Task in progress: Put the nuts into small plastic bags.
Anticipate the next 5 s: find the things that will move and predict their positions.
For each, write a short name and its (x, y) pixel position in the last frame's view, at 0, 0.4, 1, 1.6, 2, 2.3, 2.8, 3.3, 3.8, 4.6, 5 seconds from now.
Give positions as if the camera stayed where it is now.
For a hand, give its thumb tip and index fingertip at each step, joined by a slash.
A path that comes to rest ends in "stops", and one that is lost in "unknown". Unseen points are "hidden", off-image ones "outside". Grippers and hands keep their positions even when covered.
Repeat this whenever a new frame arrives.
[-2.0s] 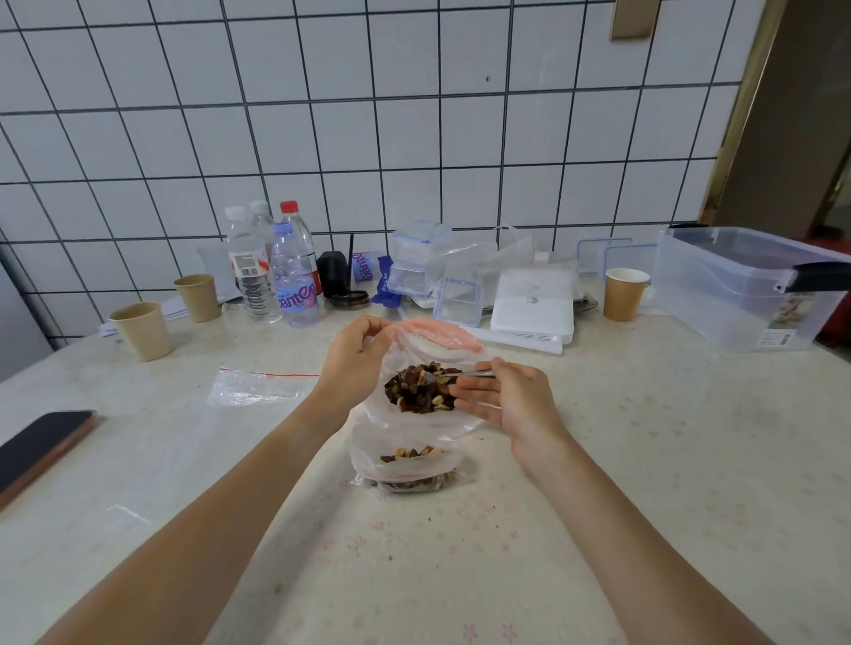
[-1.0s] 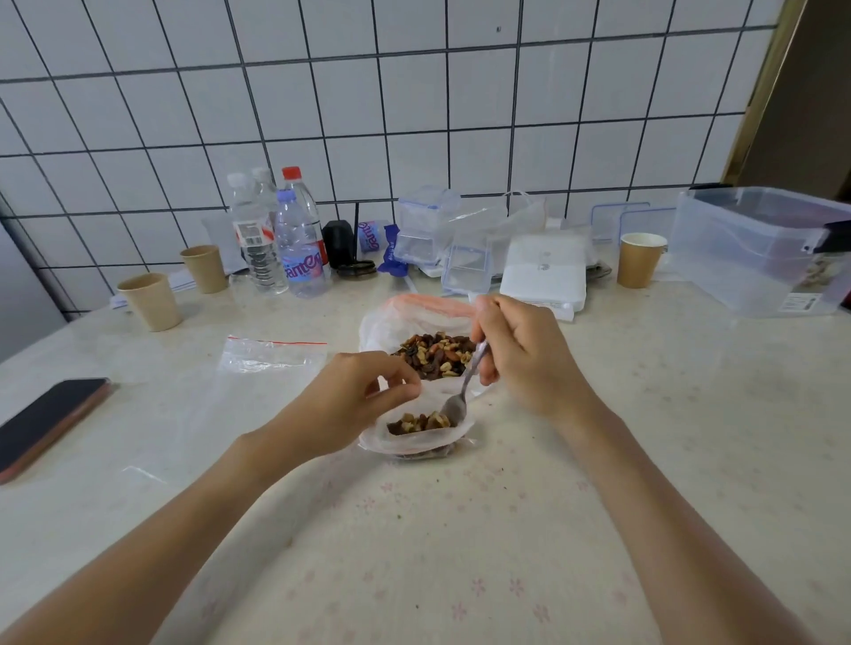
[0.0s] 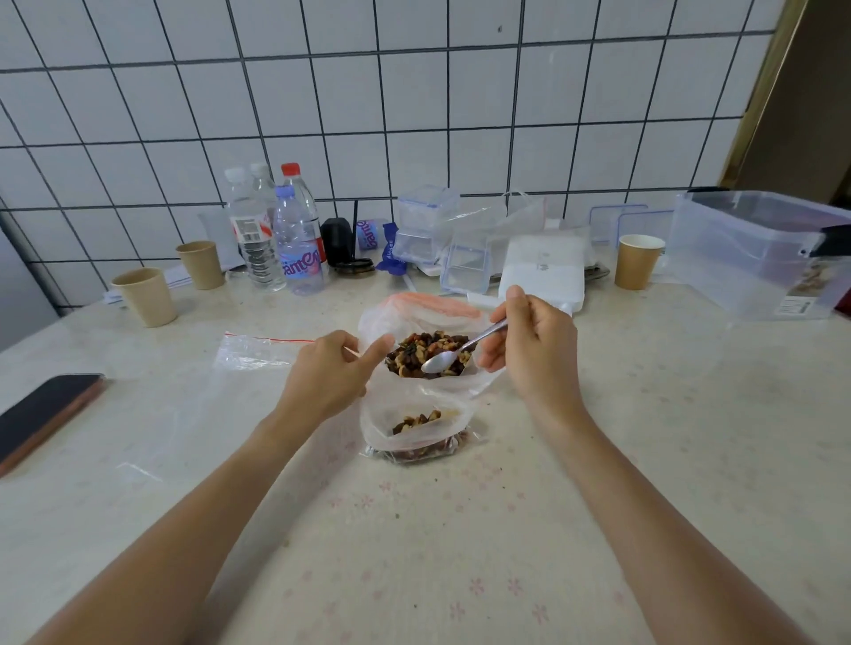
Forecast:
metal spoon: (468, 344) (447, 356) (451, 355) (467, 334) (477, 341) (440, 376) (458, 348) (451, 343) (416, 348) (453, 348) (469, 326)
left hand: (392, 334)/(364, 358) (394, 343)/(391, 351) (384, 336)/(370, 368) (382, 331)/(353, 337) (401, 377)/(383, 398) (400, 380)/(396, 390) (401, 364)/(394, 386) (381, 337)/(353, 330) (379, 333)/(378, 349) (374, 320)/(372, 316) (375, 344)/(356, 355)
right hand: (520, 288)/(496, 325) (461, 327)/(452, 344) (479, 338)/(462, 348) (512, 319)/(488, 330) (510, 306)/(489, 325) (465, 328)/(451, 356) (488, 299)/(473, 327) (477, 311)/(467, 326) (432, 328)/(422, 331) (479, 335)/(466, 345) (512, 302)/(490, 319)

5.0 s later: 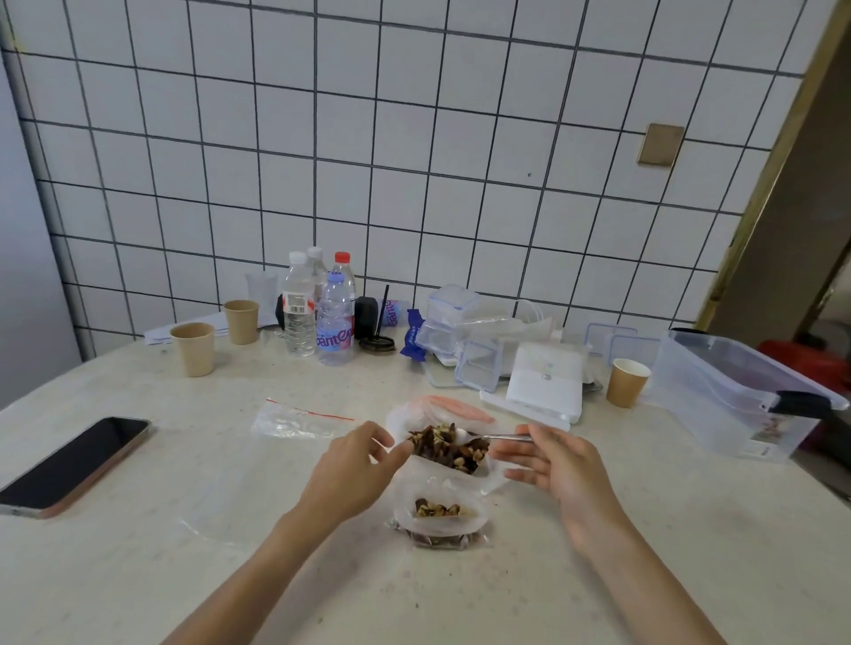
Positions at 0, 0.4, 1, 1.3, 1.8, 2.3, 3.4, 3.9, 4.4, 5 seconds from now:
metal spoon: (492, 436) (491, 488) (497, 442) (482, 452) (483, 477) (477, 478) hidden hidden hidden hidden
small clear zip bag with nuts: (440, 516) (445, 515) (443, 516) (441, 517) (438, 517) (442, 520) (452, 508) (457, 506) (455, 510) (466, 509)
left hand: (411, 439)/(389, 444) (412, 475)/(411, 490) (405, 475)/(406, 488) (402, 479)/(404, 491) (389, 458)/(394, 492) (431, 498)/(415, 506) (439, 487)/(433, 489) (445, 472)/(428, 491) (432, 481)/(421, 479) (438, 458)/(446, 468)
right hand: (532, 424)/(511, 434) (526, 468)/(504, 479) (536, 433)/(518, 440) (516, 436)/(496, 451) (524, 469)/(523, 483) (466, 518)/(476, 524) (488, 495)/(480, 497) (495, 483)/(508, 491) (495, 494)/(524, 514) (503, 471)/(487, 482)

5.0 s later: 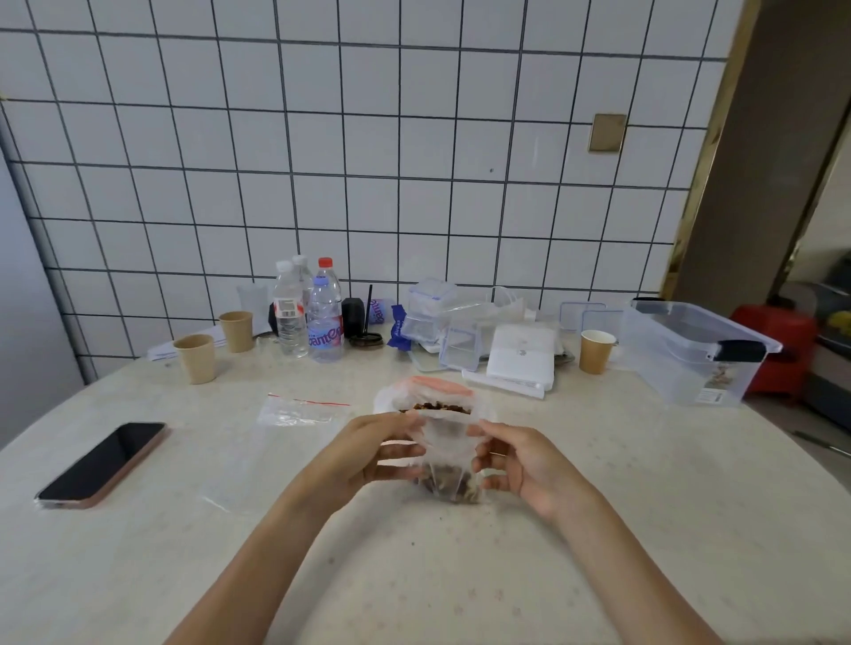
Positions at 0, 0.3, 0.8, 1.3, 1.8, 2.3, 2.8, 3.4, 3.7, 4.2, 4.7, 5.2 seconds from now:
small clear zip bag with nuts: (448, 461) (450, 462) (455, 470) (453, 466) (455, 459) (458, 453) (450, 440) (464, 471) (466, 474) (471, 467) (468, 464) (464, 469)
left hand: (419, 419)/(428, 429) (409, 431)/(403, 429) (435, 438)/(432, 449) (431, 427)/(419, 423) (407, 425)/(417, 418) (435, 385)/(414, 399) (414, 376)/(410, 375) (441, 459)/(452, 430) (438, 436)/(445, 417) (445, 434)/(442, 424) (441, 405)/(419, 410) (443, 406)/(422, 414)
right hand: (477, 426)/(464, 437) (487, 429)/(481, 430) (491, 423)/(488, 446) (470, 445)/(465, 451) (490, 427)/(495, 419) (464, 417)/(489, 414) (500, 401)/(502, 399) (492, 421)/(497, 406) (493, 438)/(467, 417) (488, 424)/(481, 420) (488, 413)/(488, 420) (478, 421)/(487, 418)

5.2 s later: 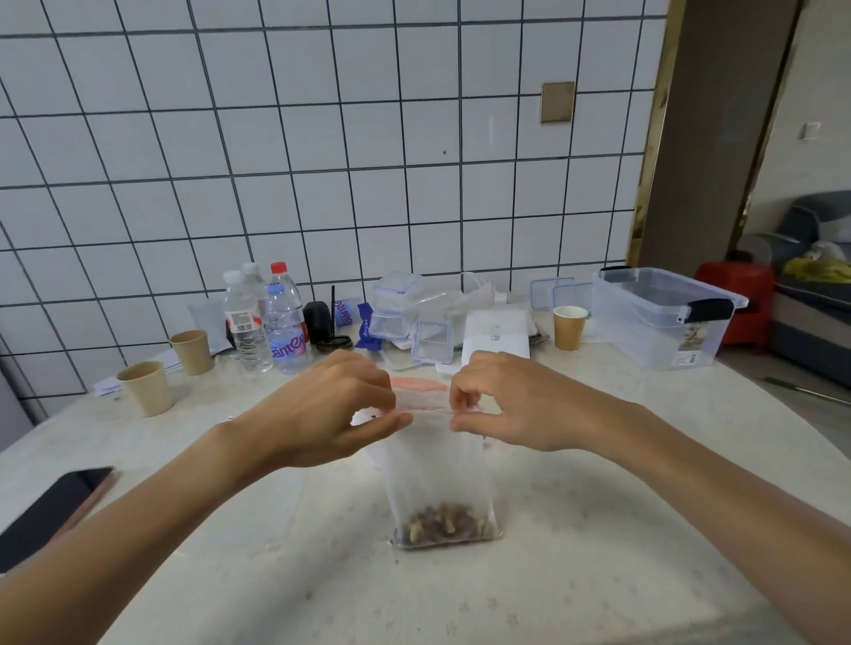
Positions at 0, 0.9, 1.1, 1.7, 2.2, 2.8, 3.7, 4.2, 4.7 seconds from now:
small clear zip bag with nuts: (439, 477) (432, 473) (418, 477) (408, 470) (406, 478) (404, 487) (426, 487) stops
left hand: (409, 412)/(388, 422) (391, 380)/(387, 397) (413, 429)/(387, 419) (395, 408)/(374, 408) (386, 418)/(371, 412) (409, 428)/(390, 421) (401, 432)/(388, 422) (388, 428)/(372, 417) (384, 430)/(366, 412)
right hand: (449, 423)/(458, 417) (452, 409)/(463, 408) (446, 452)/(470, 438) (444, 408)/(449, 412) (445, 420)/(459, 417) (448, 431)/(446, 434) (449, 426)/(424, 405) (467, 427)/(478, 419) (480, 410)/(503, 400)

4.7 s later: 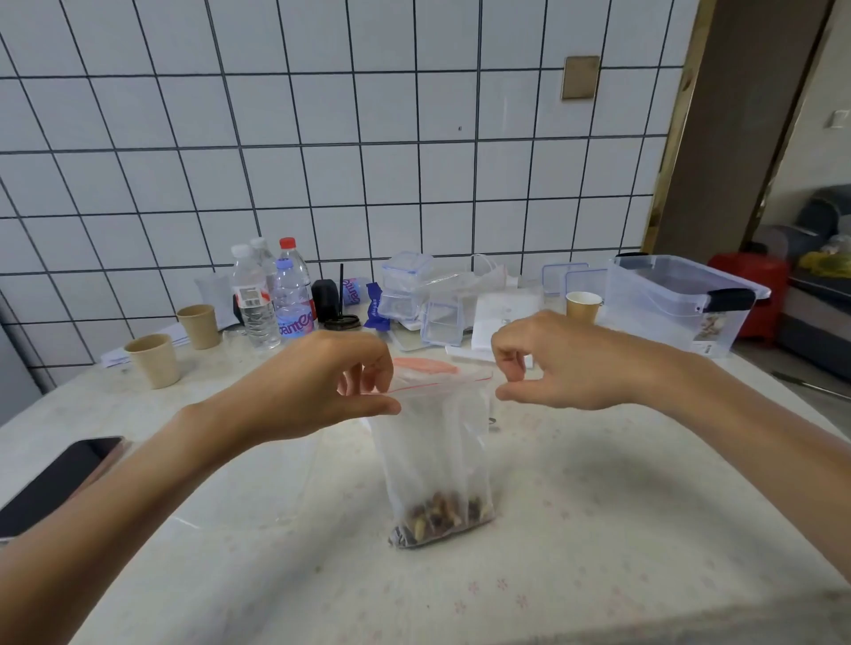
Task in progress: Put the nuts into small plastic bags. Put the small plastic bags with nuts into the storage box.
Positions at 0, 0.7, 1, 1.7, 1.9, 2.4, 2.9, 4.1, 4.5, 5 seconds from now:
small clear zip bag with nuts: (437, 463) (428, 461) (451, 436) (550, 340) (546, 353) stops
empty clear zip bag: (253, 481) (253, 481) (253, 481) (253, 481) (253, 481) (253, 481) (271, 458) (414, 414) (422, 437) (427, 415)
left hand: (400, 409)/(381, 391) (407, 453)/(426, 464) (408, 405)/(434, 428) (472, 487)/(478, 477) (471, 487)/(479, 477) (458, 470)/(465, 461) (274, 431)/(260, 410) (408, 355)/(369, 321) (414, 377)/(414, 375) (393, 375)/(374, 382)
right hand: (497, 393)/(522, 383) (456, 473)/(450, 439) (477, 430)/(460, 450) (575, 335)/(553, 350) (566, 346)/(552, 361) (557, 342)/(553, 333) (390, 497)/(379, 480) (452, 381)/(439, 375) (414, 417)/(418, 376) (469, 370)/(485, 383)

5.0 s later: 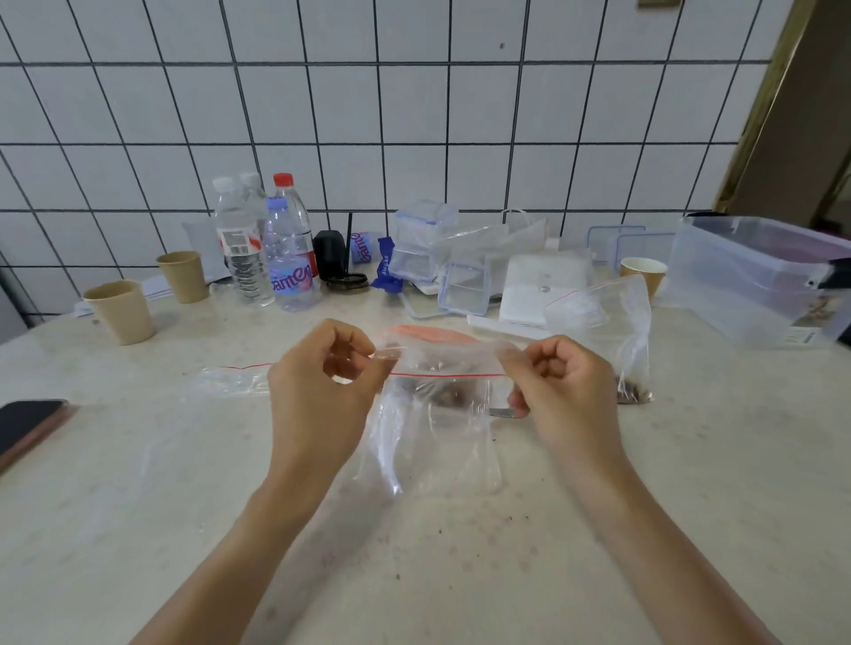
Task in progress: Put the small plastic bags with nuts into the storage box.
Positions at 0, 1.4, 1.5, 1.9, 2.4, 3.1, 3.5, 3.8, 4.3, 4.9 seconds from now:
empty clear zip bag: (436, 415) (465, 401) (478, 399) (450, 381) (450, 365) (465, 347) (459, 362) (446, 364) (454, 345) (452, 368)
left hand: (394, 347)/(368, 354) (440, 374)/(441, 399) (451, 378)/(440, 409) (433, 367)/(411, 369) (389, 339)/(373, 344) (408, 340)/(423, 339) (394, 349)/(412, 356) (414, 365)/(390, 378) (404, 365)/(392, 365) (393, 352)/(412, 353)
right hand: (501, 346)/(522, 365) (527, 350)/(554, 379) (533, 356)/(567, 381) (471, 386)/(471, 383) (505, 347)/(511, 356) (526, 332)/(518, 343) (519, 347)/(511, 353) (478, 364)/(487, 374) (503, 368)/(501, 354) (519, 354)/(526, 368)

